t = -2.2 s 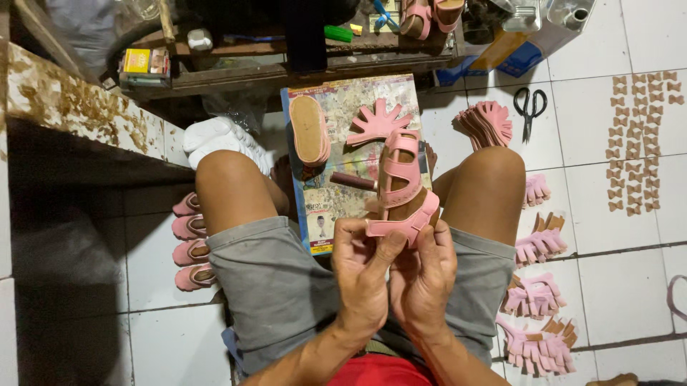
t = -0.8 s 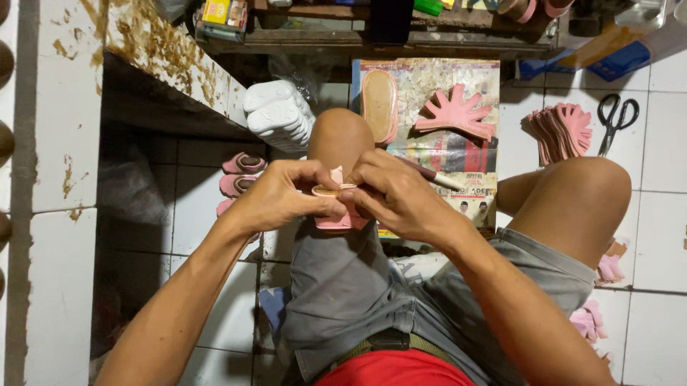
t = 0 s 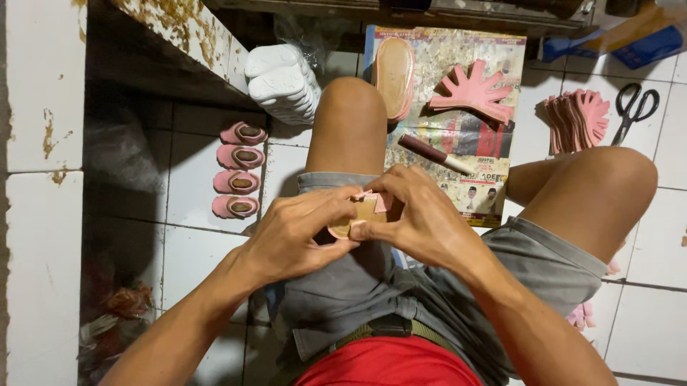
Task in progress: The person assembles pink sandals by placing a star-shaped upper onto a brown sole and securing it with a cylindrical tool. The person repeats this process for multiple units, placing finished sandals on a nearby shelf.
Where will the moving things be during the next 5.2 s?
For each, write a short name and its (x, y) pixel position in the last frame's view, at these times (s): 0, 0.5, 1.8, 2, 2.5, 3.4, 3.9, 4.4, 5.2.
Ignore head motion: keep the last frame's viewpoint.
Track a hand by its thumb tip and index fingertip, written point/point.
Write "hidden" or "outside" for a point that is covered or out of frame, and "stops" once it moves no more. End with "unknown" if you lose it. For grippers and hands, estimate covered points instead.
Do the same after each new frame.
pink strappy sandal on a last: (361, 213) (366, 216) (419, 201) (415, 215) (383, 198) (365, 213) (428, 194) (419, 207) (414, 196)
left hand: (351, 239)/(351, 211) (351, 243)/(342, 231) (361, 224)/(423, 223) (364, 225)/(417, 233) (352, 226)/(350, 196) (359, 237)/(348, 215) (410, 253)/(391, 173) (401, 245)/(397, 186) (402, 195)/(414, 168)
right hand: (357, 237)/(372, 192) (364, 196)/(365, 186) (403, 153)/(403, 165) (406, 172)/(421, 174) (395, 207)/(393, 154) (399, 218)/(385, 190) (454, 216)/(442, 164) (419, 236)/(441, 183) (443, 195)/(428, 157)

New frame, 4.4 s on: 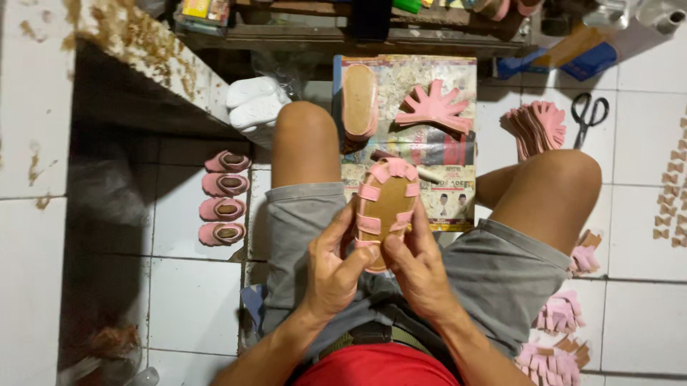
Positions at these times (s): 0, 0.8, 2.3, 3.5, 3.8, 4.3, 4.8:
pink strappy sandal on a last: (386, 211) (381, 202) (329, 184) (304, 180) (325, 233) (315, 160) (323, 162)
maroon cylindrical tool: (408, 167) (408, 167) hidden (405, 169) (420, 162) (327, 202) (344, 196)
left hand: (370, 246)/(364, 193) (368, 201)/(380, 177) (338, 191)/(332, 168) (248, 191)/(272, 159) (293, 284)/(314, 174) (305, 131)/(315, 112) (316, 129)/(325, 112)
right hand: (389, 238)/(407, 189) (404, 197)/(392, 166) (347, 187)/(343, 164) (410, 178)/(409, 163) (422, 163)/(409, 158) (348, 214)/(332, 189) (365, 203)/(352, 181)

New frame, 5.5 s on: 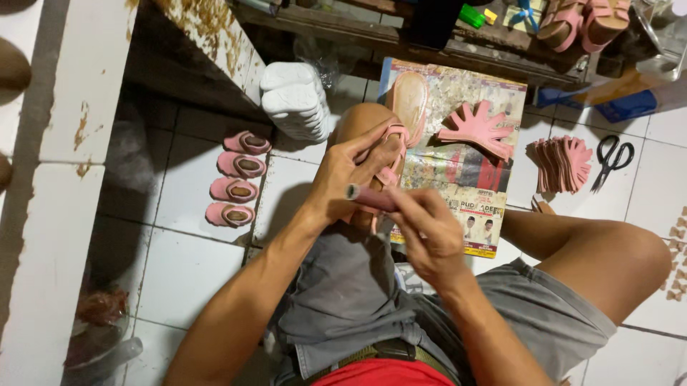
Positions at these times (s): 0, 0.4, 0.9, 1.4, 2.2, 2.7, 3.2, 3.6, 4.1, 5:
pink strappy sandal on a last: (384, 172) (375, 172) (367, 176) (374, 182) (366, 178) (365, 177) (364, 196) (366, 195) (362, 197) (398, 177)
maroon cylindrical tool: (384, 202) (368, 202) (378, 209) (409, 192) (411, 182) (436, 189) (412, 195) (421, 186) (400, 187) (400, 195)
left hand: (391, 148)/(394, 123) (364, 132)/(386, 132) (355, 136)/(374, 128) (384, 152)/(381, 127) (361, 135)/(384, 139) (367, 164)/(378, 130) (384, 209)/(393, 157) (386, 212)/(398, 165) (368, 203)/(394, 164) (405, 219)/(422, 153)
right hand: (403, 217)/(401, 193) (390, 220)/(391, 197) (388, 220)/(389, 197) (423, 202)/(424, 176) (412, 189)/(412, 164) (438, 201)/(439, 177) (418, 201)/(416, 176) (426, 198)/(427, 172) (402, 197)/(403, 175) (426, 206)/(429, 183)

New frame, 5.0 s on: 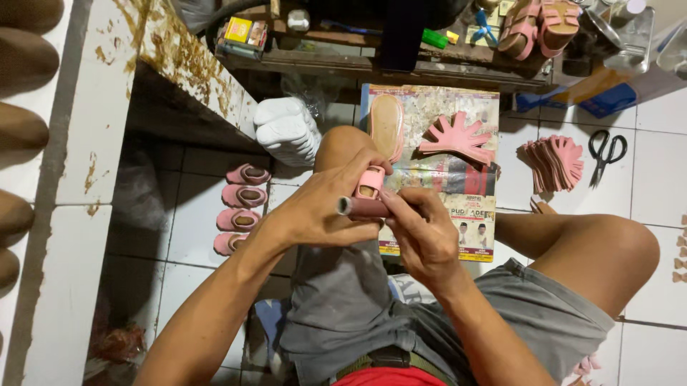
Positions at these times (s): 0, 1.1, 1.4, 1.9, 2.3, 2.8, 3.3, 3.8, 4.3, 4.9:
pink strappy sandal on a last: (368, 191) (358, 194) (359, 204) (362, 211) (359, 196) (354, 190) (378, 243) (370, 214) (379, 203) (378, 208)
maroon cylindrical tool: (376, 208) (375, 206) (400, 210) (390, 208) (394, 206) (402, 198) (405, 176) (407, 203) (404, 235) (447, 240)
left hand: (380, 228)/(386, 167) (367, 227)/(370, 167) (367, 231)/(373, 175) (367, 232)/(377, 181) (372, 226)/(375, 166) (366, 221)/(363, 160) (394, 265)/(397, 204) (368, 202)/(386, 185) (370, 183)/(391, 175) (373, 197)/(405, 174)
right hand: (403, 215)/(400, 193) (400, 212)/(397, 189) (402, 216)/(399, 193) (406, 221)/(403, 197) (406, 218)/(404, 193) (403, 210)/(406, 187) (404, 205)/(405, 185) (413, 214)/(414, 192) (418, 246)/(417, 221) (444, 253)/(441, 230)

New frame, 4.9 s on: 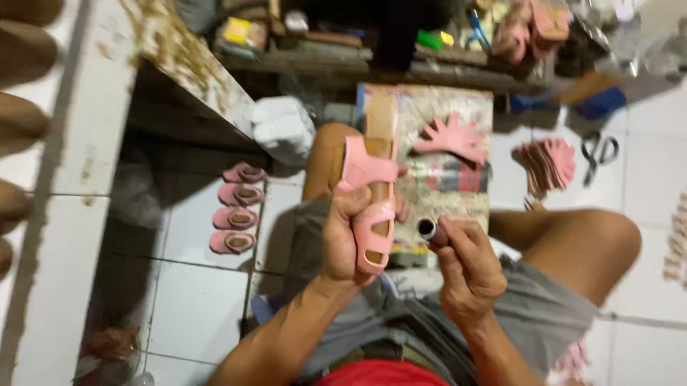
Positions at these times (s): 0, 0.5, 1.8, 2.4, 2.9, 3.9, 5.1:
pink strappy sandal on a last: (370, 202) (371, 198) (341, 190) (337, 197) (340, 199) (343, 203) (333, 201)
maroon cylindrical tool: (438, 235) (391, 264) (360, 207) (383, 205) (385, 188) (382, 195) (380, 188)
left hand: (365, 191)/(397, 169) (361, 197)/(395, 171) (343, 168)/(335, 143) (331, 171)/(334, 149) (330, 173)/(333, 151) (341, 178)/(338, 156) (325, 173)/(333, 152)
right hand: (435, 247)/(432, 224) (421, 263)/(418, 240) (378, 217)/(371, 195) (385, 214)/(380, 193) (394, 205)/(389, 183) (394, 199)/(388, 177) (391, 204)/(389, 184)

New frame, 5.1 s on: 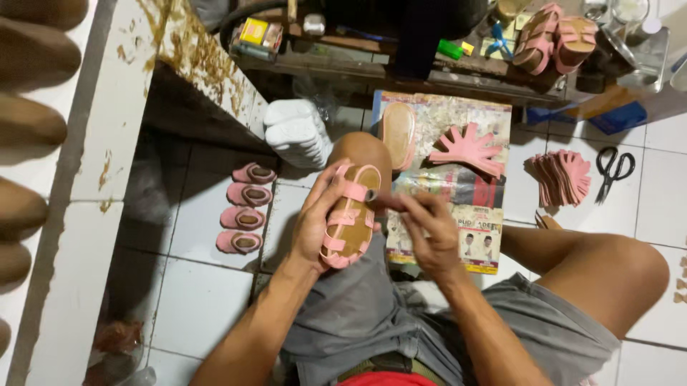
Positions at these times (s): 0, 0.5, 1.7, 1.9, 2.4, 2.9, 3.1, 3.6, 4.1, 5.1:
pink strappy sandal on a last: (349, 214) (407, 235) (254, 258) (232, 276) (239, 272) (233, 266) stops
maroon cylindrical tool: (395, 200) (494, 275) (491, 199) (525, 212) (490, 212) (441, 188) (438, 185) (429, 176) (430, 170) (446, 196)
wooden shoe last: hidden hidden hidden hidden hidden hidden hidden outside outside (444, 286)
left hand: (342, 185)/(349, 163) (334, 185)/(401, 176) (223, 257)/(231, 256) (208, 261)/(208, 272) (216, 249)/(206, 256) (331, 147)/(323, 132) (413, 124)/(400, 98) (362, 73)/(346, 82) outside (408, 127)/(381, 101)
right hand: (406, 217)/(405, 197) (423, 278)/(439, 235) (472, 209)/(467, 205) (497, 215)/(495, 213) (481, 222)/(480, 219) (433, 190)/(448, 174) (432, 187)/(455, 172) (425, 164)/(424, 170) (417, 155)/(423, 145) (453, 282)/(441, 263)

